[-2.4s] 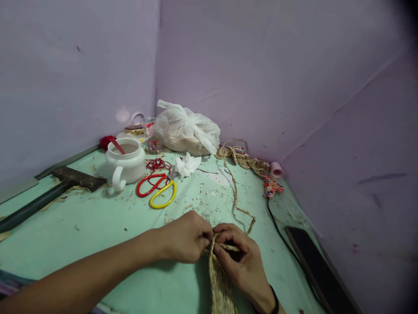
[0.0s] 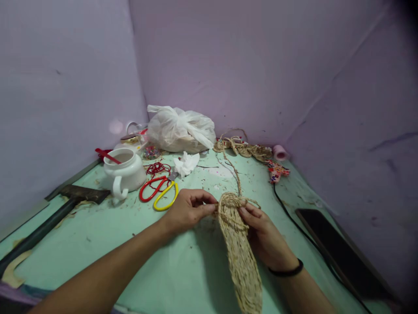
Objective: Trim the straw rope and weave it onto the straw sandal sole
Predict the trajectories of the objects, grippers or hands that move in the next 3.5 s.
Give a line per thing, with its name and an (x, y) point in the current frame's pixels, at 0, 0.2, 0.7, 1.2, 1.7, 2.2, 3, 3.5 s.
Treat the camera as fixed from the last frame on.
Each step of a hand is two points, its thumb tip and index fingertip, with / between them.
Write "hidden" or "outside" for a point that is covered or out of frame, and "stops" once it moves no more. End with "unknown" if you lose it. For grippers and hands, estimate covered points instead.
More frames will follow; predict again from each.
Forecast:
woven straw sandal sole with rope straps: (239, 251) (236, 249) (225, 248) (224, 245) (221, 245) (222, 244) (221, 246) (216, 242)
left hand: (217, 209)/(218, 207) (224, 216)/(224, 213) (213, 224)/(212, 210) (205, 207)/(213, 203) (210, 204)/(216, 202) (211, 206)/(218, 203) (212, 210)/(213, 205) (214, 205)/(212, 201)

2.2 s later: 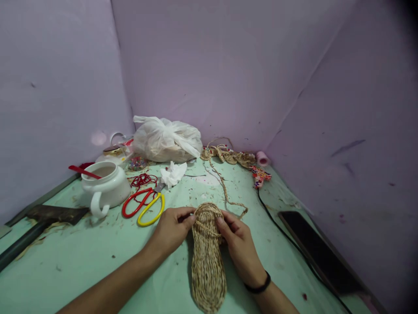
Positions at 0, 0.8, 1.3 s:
right hand: (217, 217)/(210, 207) (219, 221)/(218, 216) (216, 221)/(215, 210)

